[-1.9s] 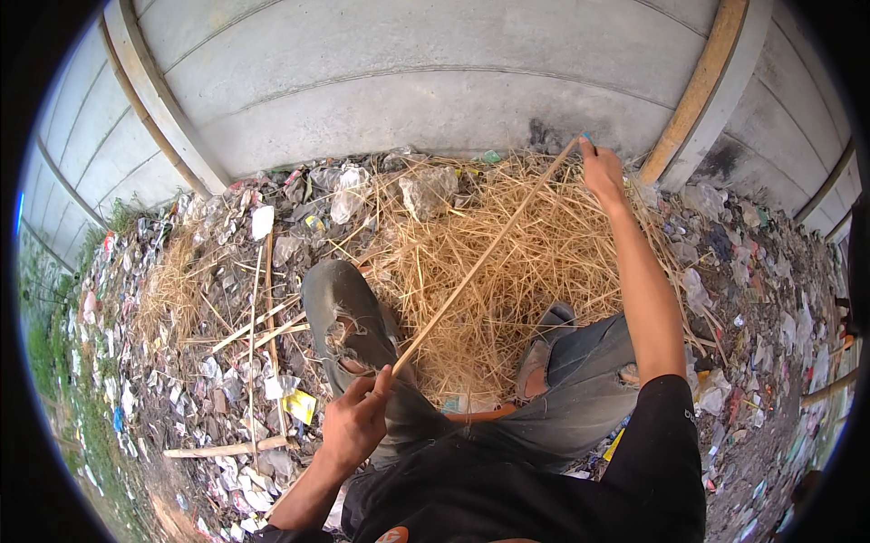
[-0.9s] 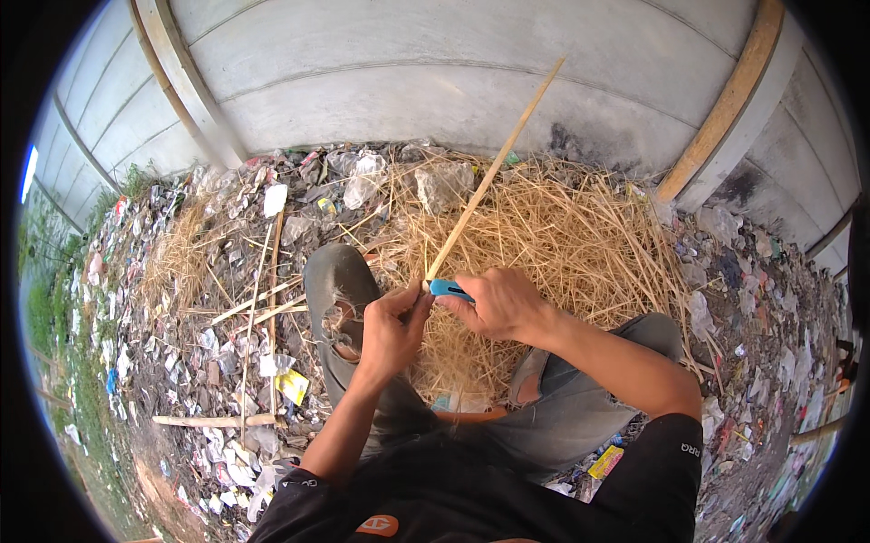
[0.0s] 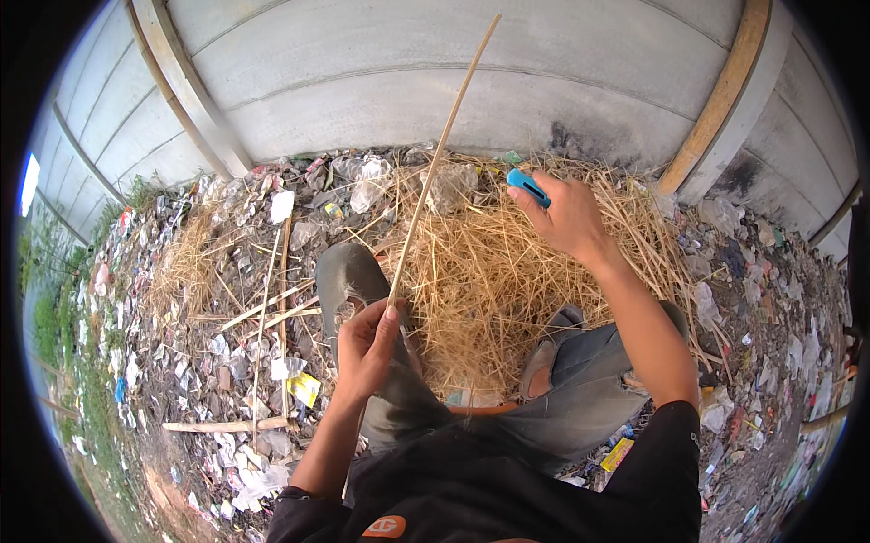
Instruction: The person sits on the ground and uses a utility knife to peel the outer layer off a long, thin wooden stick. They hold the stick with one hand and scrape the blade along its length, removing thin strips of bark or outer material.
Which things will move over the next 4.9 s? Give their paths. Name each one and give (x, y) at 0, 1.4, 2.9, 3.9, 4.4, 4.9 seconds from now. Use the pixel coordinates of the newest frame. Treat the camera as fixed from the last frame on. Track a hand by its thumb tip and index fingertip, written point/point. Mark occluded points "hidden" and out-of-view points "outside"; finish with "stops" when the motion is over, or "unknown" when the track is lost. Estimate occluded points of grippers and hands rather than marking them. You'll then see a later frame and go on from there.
long thin wooden stick: (439, 153) (440, 233) (450, 227) (479, 218) (444, 266) (461, 172)
blue utility knife: (527, 187) (617, 133) (608, 134) (503, 202) (650, 159) (480, 224)
left hand: (393, 309)/(404, 303) (371, 382)/(380, 375) (372, 372)/(384, 371) (421, 323)/(423, 324) (347, 403)/(358, 401) (400, 311)/(408, 315)
right hand: (513, 192)/(537, 205) (605, 130)/(613, 164) (601, 134)/(607, 165) (490, 205)/(514, 229) (642, 149)/(643, 183) (465, 231)/(499, 246)

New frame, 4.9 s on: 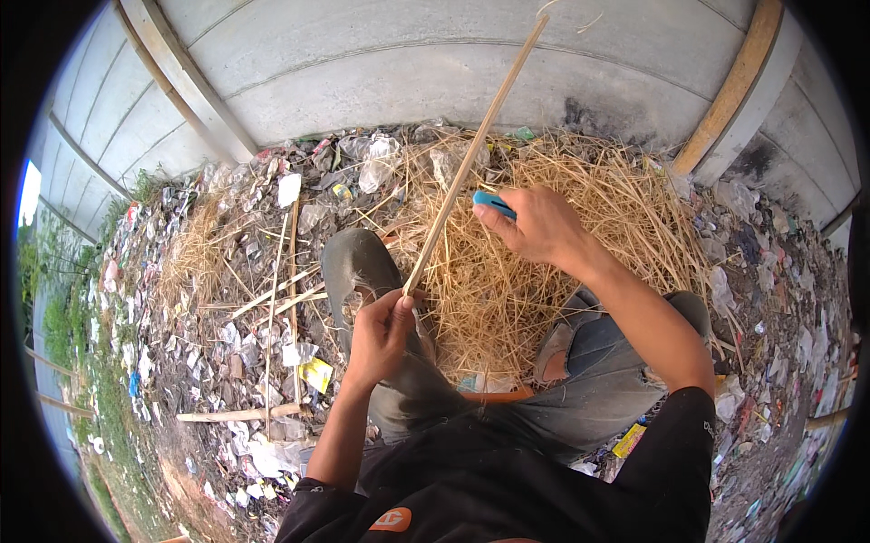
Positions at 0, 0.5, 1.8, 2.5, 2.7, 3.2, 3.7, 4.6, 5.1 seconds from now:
long thin wooden stick: (473, 149) (488, 137) (439, 184) (539, 140) (548, 142) (537, 223) (423, 164) (496, 175) (491, 229)
blue utility knife: (493, 205) (453, 271) (565, 159) (530, 237) (510, 261) (604, 135) (601, 138) (510, 192) (664, 125)
left hand: (410, 299)/(419, 302) (430, 277)/(427, 297) (380, 341)/(389, 336) (478, 277)/(477, 259) (488, 275)/(483, 255) (452, 363)/(450, 339) (383, 339)/(388, 318) (447, 309)/(440, 293) (421, 387)/(424, 368)
right hand: (478, 213)/(514, 228) (441, 280)/(481, 284) (557, 166)/(587, 189) (516, 244)/(543, 260) (500, 270)/(532, 279) (595, 134)/(606, 173) (587, 137)/(605, 167) (497, 202)/(526, 220) (657, 115)/(657, 152)

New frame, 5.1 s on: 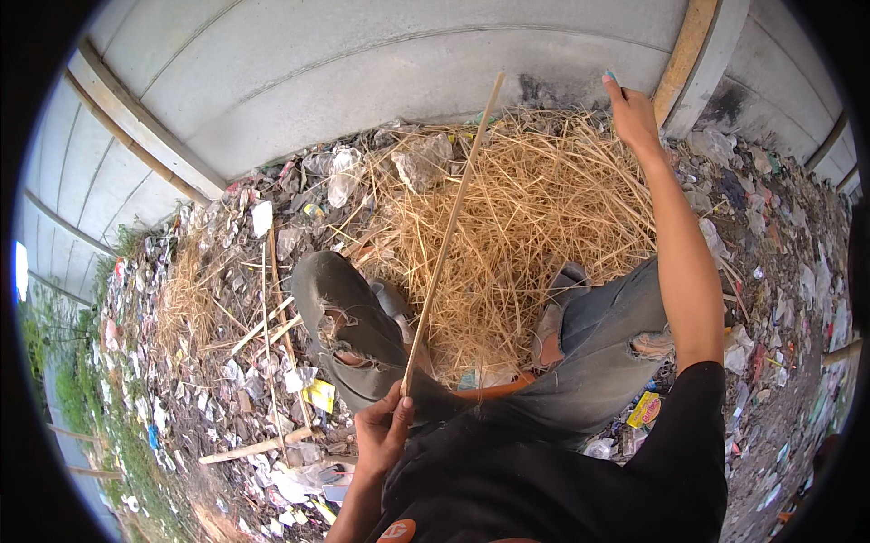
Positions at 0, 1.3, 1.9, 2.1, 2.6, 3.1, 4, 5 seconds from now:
long thin wooden stick: (450, 228) (473, 228) (474, 117) (472, 129) (463, 118) (448, 140) (368, 184) (444, 153)
blue utility knife: (616, 84) (651, 86) (444, 249) (457, 203) (439, 268) (428, 259) (587, 81) (464, 114)
left hand: (409, 397)/(410, 378) (403, 399)/(398, 376) (439, 268)/(429, 250) (430, 277)/(419, 257) (419, 287)/(408, 265) (412, 289)/(402, 268) (371, 360)/(359, 335) (448, 176)/(457, 160)
right hand: (605, 76)/(614, 114) (635, 70)/(644, 105) (437, 258)/(476, 259) (450, 211)/(487, 229) (430, 279)/(471, 274) (421, 271)/(462, 262) (579, 79)/(601, 114) (443, 122)/(447, 138)

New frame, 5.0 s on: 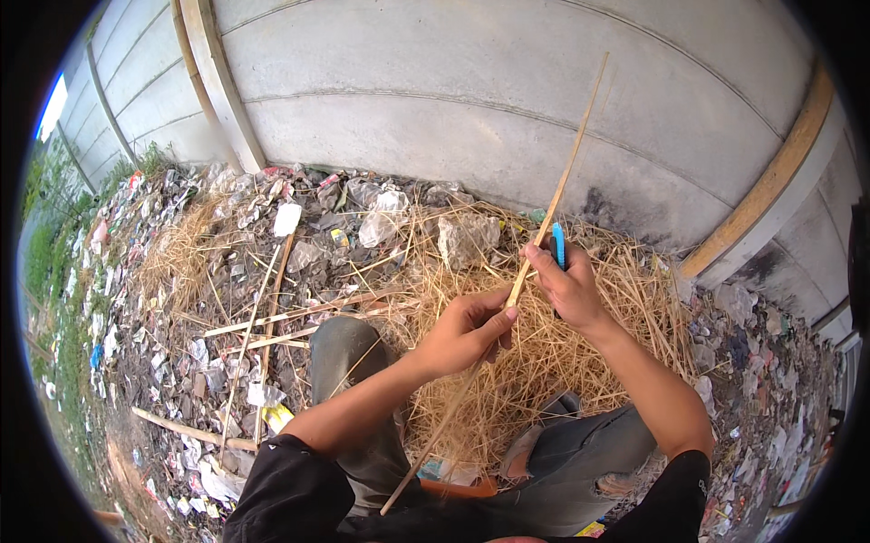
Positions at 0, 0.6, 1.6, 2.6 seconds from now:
long thin wooden stick: (521, 278) (477, 289) (523, 361) hidden
blue utility knife: (557, 247) (506, 281) (628, 290) hidden
left hand: (518, 309)/(529, 289) (481, 307)/(490, 287) (489, 390)/(513, 372) (178, 535)/(69, 417)
right hand: (534, 247)/(528, 262) (501, 279)/(528, 301) (617, 263)/(607, 274) (680, 415)/(670, 418)

